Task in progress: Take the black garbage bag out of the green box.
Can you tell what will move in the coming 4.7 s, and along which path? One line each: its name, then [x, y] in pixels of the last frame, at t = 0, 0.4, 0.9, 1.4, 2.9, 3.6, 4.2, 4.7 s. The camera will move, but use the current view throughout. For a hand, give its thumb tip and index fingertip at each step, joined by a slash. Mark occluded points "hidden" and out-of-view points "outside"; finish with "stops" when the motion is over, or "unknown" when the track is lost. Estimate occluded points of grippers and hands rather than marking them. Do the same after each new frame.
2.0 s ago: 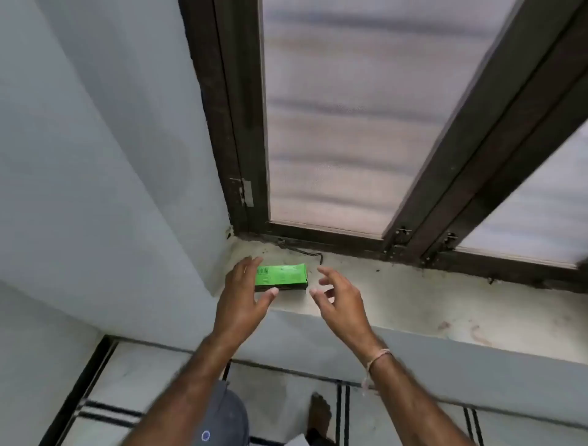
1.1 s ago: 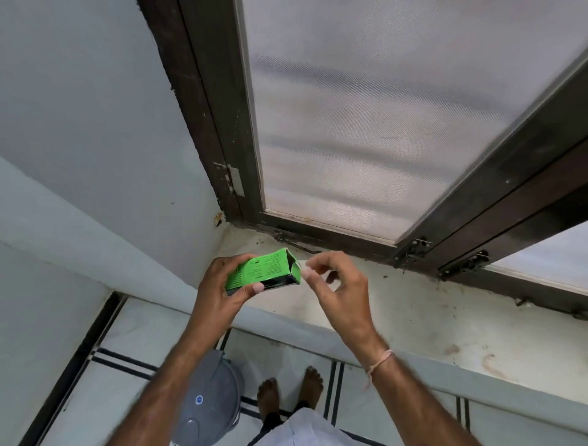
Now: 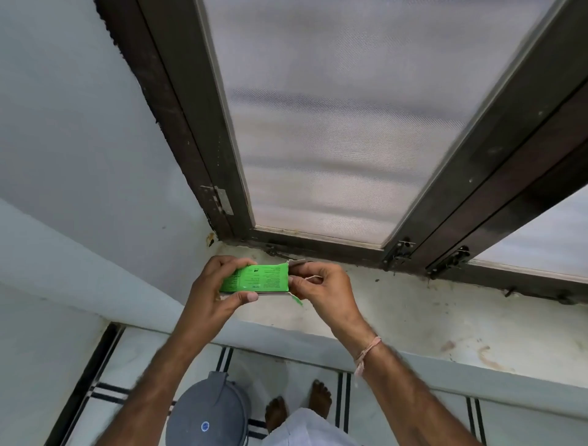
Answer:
roll of black garbage bags: hidden hidden [290, 271] [304, 273] [283, 313] [263, 321] [260, 323] [258, 324]
single black garbage bag: hidden hidden hidden hidden [309, 302] [299, 306] stops
left hand: [256, 294]/[254, 265] [255, 296]/[253, 266] [254, 292]/[253, 262] [255, 288]/[255, 262] [281, 275]/[298, 284] [273, 285]/[283, 286] [270, 287]/[281, 289] [270, 288]/[278, 289]
right hand: [288, 278]/[284, 271] [292, 271]/[287, 265] [294, 268]/[296, 267] [299, 269]/[303, 257] [323, 271]/[312, 270] [312, 267]/[294, 278] [300, 266]/[287, 282] [310, 273]/[294, 279]

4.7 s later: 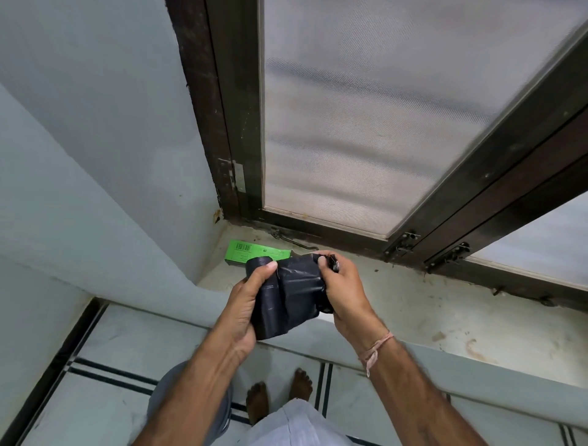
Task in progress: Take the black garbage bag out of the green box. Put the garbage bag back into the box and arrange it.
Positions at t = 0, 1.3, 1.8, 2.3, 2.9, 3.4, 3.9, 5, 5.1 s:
roll of black garbage bags: [266, 299] [272, 303] [264, 302] [271, 308] [269, 309] [261, 298] [256, 288] [327, 269] [326, 272]
single black garbage bag: [304, 289] [307, 298] [306, 295] [309, 302] [307, 307] [308, 301] [320, 311] [352, 317] [355, 319]
left hand: [281, 265]/[286, 269] [280, 264]/[291, 273] [276, 265]/[288, 271] [279, 266]/[297, 274] [279, 263]/[300, 284] [258, 259]/[279, 277] [233, 254]/[254, 260] [268, 269]/[261, 243] [270, 270]/[262, 242]
right hand: [318, 255]/[303, 259] [296, 259]/[290, 277] [310, 266]/[300, 266] [293, 268]/[295, 291] [294, 272]/[285, 292] [313, 258]/[305, 272] [313, 254]/[304, 284] [341, 268]/[336, 262] [340, 271]/[335, 264]

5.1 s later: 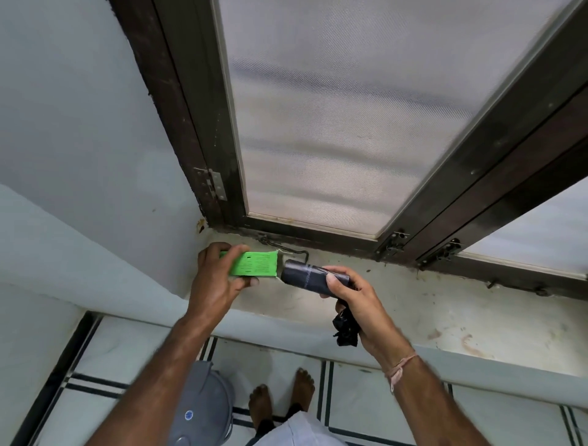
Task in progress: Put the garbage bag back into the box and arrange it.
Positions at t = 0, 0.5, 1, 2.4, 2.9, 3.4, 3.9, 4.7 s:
green cardboard box: [251, 264] [260, 273] [263, 281] [262, 287] [262, 288] [266, 287] [257, 280] [246, 280]
roll of black garbage bags: [315, 279] [317, 276] [301, 277] hidden hidden hidden hidden hidden
single black garbage bag: [346, 326] [343, 318] [331, 322] [330, 321] [330, 309] [326, 307] [308, 312] [278, 338]
left hand: [258, 279]/[248, 249] [263, 289]/[258, 255] [269, 300]/[263, 264] [273, 306]/[261, 274] [271, 310]/[263, 274] [273, 307]/[265, 271] [263, 298]/[251, 268] [287, 316]/[281, 309]
right hand: [329, 276]/[323, 270] [318, 281]/[314, 261] [308, 280]/[312, 266] [319, 274]/[311, 264] [297, 278]/[297, 268] [296, 272]/[300, 278] [285, 285]/[283, 267] [288, 285]/[261, 298]

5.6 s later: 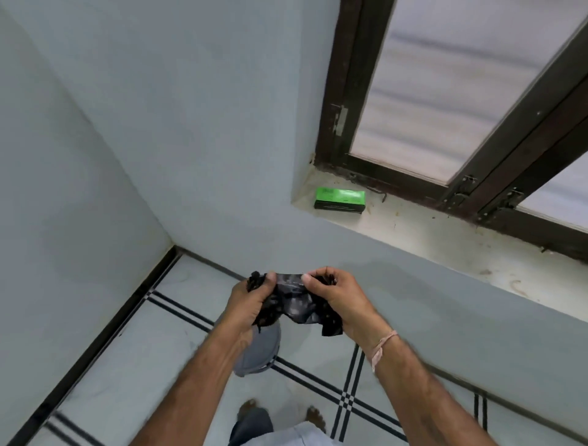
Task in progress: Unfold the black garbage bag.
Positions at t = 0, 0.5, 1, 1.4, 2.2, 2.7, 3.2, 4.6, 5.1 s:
single black garbage bag: [295, 302] [139, 316] [67, 324] [55, 319] [78, 317] [87, 317] [128, 311] [110, 300] [124, 282]
left hand: [275, 272]/[278, 283] [112, 286]/[110, 291] [60, 286]/[70, 293] [50, 277]/[70, 282] [75, 264]/[65, 266] [73, 265]/[81, 276] [77, 275]/[92, 272] [111, 271]/[127, 277] [107, 271]/[130, 283]
right hand: [301, 278]/[305, 283] [159, 290]/[159, 291] [95, 291]/[107, 288] [80, 291]/[88, 294] [96, 273]/[97, 279] [108, 265]/[112, 278] [160, 263]/[153, 288] [114, 286]/[126, 285] [136, 273]/[132, 283]

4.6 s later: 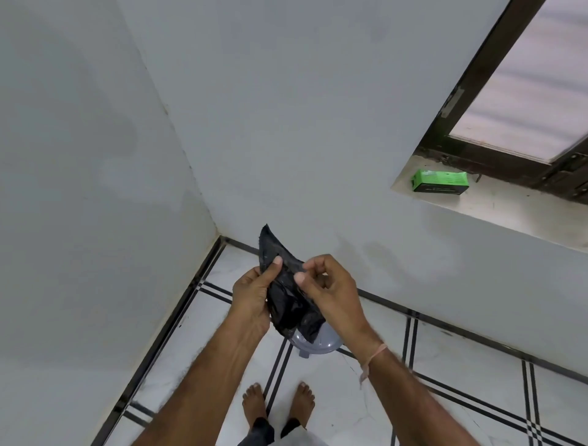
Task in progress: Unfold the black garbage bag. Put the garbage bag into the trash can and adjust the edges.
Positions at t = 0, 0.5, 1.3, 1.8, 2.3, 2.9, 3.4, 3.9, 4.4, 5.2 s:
single black garbage bag: [288, 290] [295, 272] [296, 282] [293, 282] [303, 277] [300, 281] [300, 288] [299, 265] [272, 299] [295, 301]
left hand: [283, 262]/[284, 267] [285, 261]/[294, 272] [244, 255]/[259, 266] [237, 262]/[253, 273] [244, 274]/[253, 272] [237, 273]/[242, 271] [264, 243]/[277, 250] [265, 242]/[263, 234] [246, 290]/[233, 261] [272, 311]/[254, 266]
right hand: [296, 276]/[304, 275] [303, 263]/[299, 273] [338, 247]/[332, 256] [349, 252]/[342, 244] [363, 260]/[357, 247] [357, 262]/[355, 254] [338, 234]/[325, 243] [336, 234]/[319, 241] [310, 276]/[323, 269] [342, 277]/[341, 274]

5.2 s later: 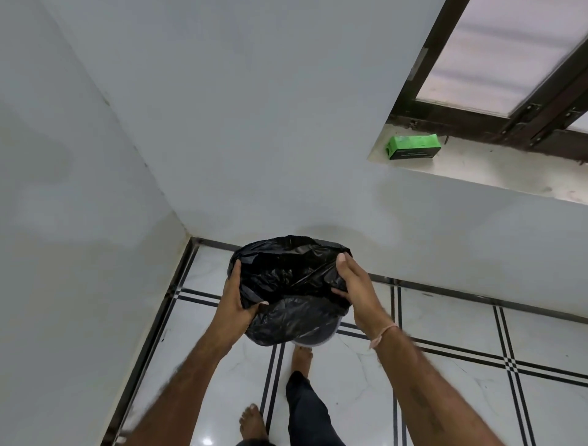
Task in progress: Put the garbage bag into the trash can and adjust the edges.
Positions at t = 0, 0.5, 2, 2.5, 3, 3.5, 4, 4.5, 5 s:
single black garbage bag: [291, 287] [309, 287] [305, 298] stops
left hand: [269, 303]/[241, 258] [294, 302]/[268, 261] [285, 290]/[277, 280] [284, 270]/[283, 274] [285, 273]/[294, 267] [287, 273]/[293, 275] [277, 292]/[283, 285] [287, 283]/[279, 298] [279, 296]/[280, 296]
right hand: [338, 253]/[334, 251] [352, 263]/[345, 261] [326, 284]/[327, 280] [327, 282]/[329, 278] [332, 271]/[332, 268] [339, 275]/[333, 287] [337, 286]/[334, 295] [332, 299]/[337, 298] [336, 308]/[336, 301]

